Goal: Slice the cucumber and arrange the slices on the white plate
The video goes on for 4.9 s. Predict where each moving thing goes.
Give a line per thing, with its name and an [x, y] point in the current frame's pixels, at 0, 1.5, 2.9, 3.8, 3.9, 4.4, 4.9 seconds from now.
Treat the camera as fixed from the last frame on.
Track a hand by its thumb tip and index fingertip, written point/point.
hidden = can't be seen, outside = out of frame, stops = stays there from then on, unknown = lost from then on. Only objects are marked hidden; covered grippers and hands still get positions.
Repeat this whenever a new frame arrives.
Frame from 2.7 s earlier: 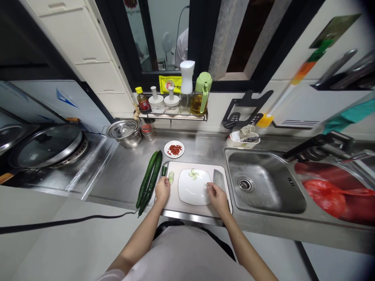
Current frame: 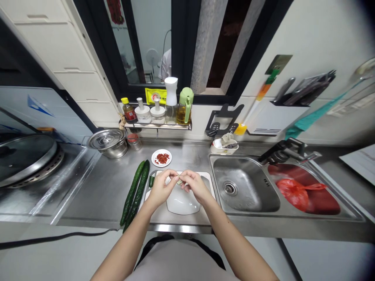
thin cucumber slice: [179, 179] [179, 183] [192, 193] stops
left hand: [178, 177]/[178, 178] [176, 183]/[175, 182] [190, 191]/[191, 187] [186, 197]/[192, 194] stops
right hand: [180, 176]/[181, 179] [182, 182]/[183, 185] [195, 195]/[195, 198] [196, 203]/[194, 194] [196, 203]/[194, 195] [197, 203]/[194, 196] [196, 203]/[193, 198]

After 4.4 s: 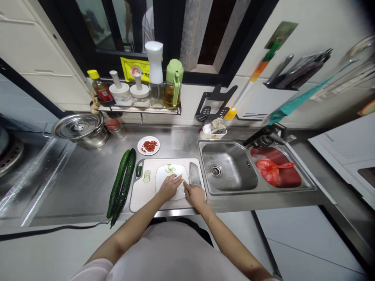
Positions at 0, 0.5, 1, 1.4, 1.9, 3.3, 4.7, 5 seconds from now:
thin cucumber slice: hidden hidden hidden hidden hidden [146, 177] [166, 174] [167, 175]
left hand: [176, 184]/[183, 180] [176, 184]/[183, 180] [176, 184]/[183, 180] [177, 184]/[183, 180] [176, 183]/[183, 177] [147, 178]/[145, 179] [162, 173]/[164, 171] [162, 174]/[166, 171]
right hand: [186, 188]/[184, 181] [185, 189]/[183, 183] [185, 189]/[183, 185] [185, 189]/[183, 185] [186, 184]/[184, 181] [191, 177]/[189, 175] [166, 169]/[167, 172] [166, 171]/[167, 174]

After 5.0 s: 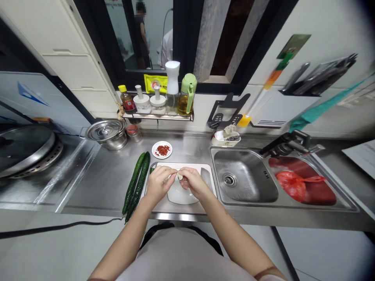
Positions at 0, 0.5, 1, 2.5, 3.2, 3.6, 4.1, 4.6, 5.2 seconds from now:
thin cucumber slice: [179, 176] [179, 177] [179, 178] [193, 182] [194, 183] stops
left hand: [175, 175]/[178, 173] [175, 178]/[176, 174] [175, 174]/[178, 174] [189, 185]/[190, 183] [190, 185]/[192, 185] [189, 185]/[191, 185] [190, 185]/[191, 184] [190, 185]/[191, 185] [192, 183]/[193, 184]
right hand: [179, 172]/[180, 175] [179, 175]/[180, 178] [179, 179]/[180, 181] [196, 181]/[196, 181] [197, 182]/[196, 182] [197, 182]/[196, 182] [197, 181]/[196, 181] [200, 180]/[201, 180] [199, 183]/[200, 185]

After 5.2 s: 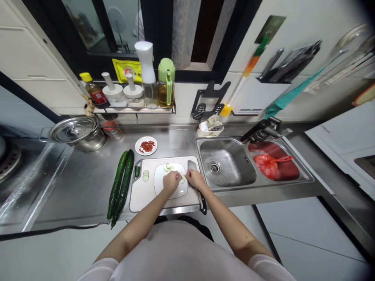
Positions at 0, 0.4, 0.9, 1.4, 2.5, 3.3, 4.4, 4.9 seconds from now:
left hand: [179, 176]/[180, 177] [180, 176]/[180, 177] [180, 177]/[180, 178] [180, 177]/[180, 178] [149, 170]/[149, 170] [151, 177]/[152, 173] [146, 178]/[141, 177] [145, 179]/[143, 179]
right hand: [186, 175]/[188, 176] [186, 176]/[187, 177] [187, 176]/[187, 177] [188, 174]/[189, 175] [193, 166]/[192, 164] [189, 172]/[189, 172] [180, 178]/[180, 180] [182, 180]/[182, 181]

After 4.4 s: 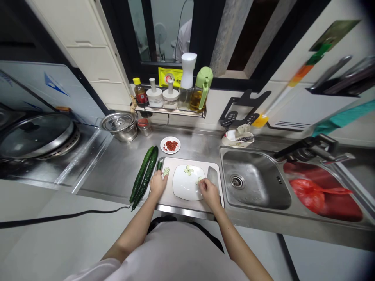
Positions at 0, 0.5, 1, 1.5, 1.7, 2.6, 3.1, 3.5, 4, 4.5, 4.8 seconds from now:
thin cucumber slice: [164, 175] [165, 174] [175, 172] [186, 168] [187, 168] [188, 163] [189, 164] [190, 165] [191, 174] [189, 186] [189, 190]
left hand: [166, 175]/[162, 173] [165, 175]/[164, 175] [175, 171]/[173, 168] [183, 162]/[180, 168] [183, 158]/[185, 170] [190, 164]/[188, 166] [192, 165]/[189, 165] [192, 166]/[189, 167] [192, 176]/[188, 176] [188, 183]/[186, 184] [187, 188]/[185, 190]
right hand: [200, 182]/[200, 184] [202, 184]/[201, 186] [194, 177]/[194, 176] [188, 167]/[187, 168] [190, 166]/[188, 166] [192, 168]/[188, 166] [192, 166]/[191, 170] [193, 167]/[192, 171] [192, 176]/[193, 179] [191, 185]/[192, 189] [191, 190]/[192, 196]

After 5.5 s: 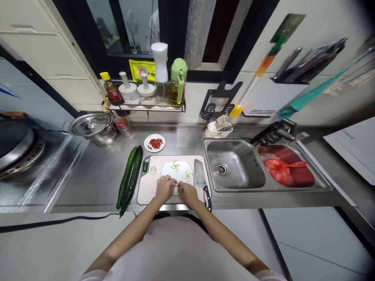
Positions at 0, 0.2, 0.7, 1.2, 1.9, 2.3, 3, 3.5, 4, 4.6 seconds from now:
left hand: [174, 184]/[176, 183] [175, 184]/[177, 184] [174, 185]/[176, 185] [174, 185]/[175, 186] [175, 186]/[175, 186] [175, 186]/[175, 186] [151, 177]/[151, 174] [152, 173]/[150, 171] [152, 172]/[151, 172] [149, 174]/[150, 169]
right hand: [180, 187]/[179, 187] [180, 189]/[178, 187] [179, 190]/[178, 189] [179, 191]/[178, 190] [179, 191]/[177, 190] [178, 190]/[176, 186] [189, 179]/[187, 180] [186, 178]/[184, 180] [185, 179]/[183, 182] [180, 177]/[178, 179]

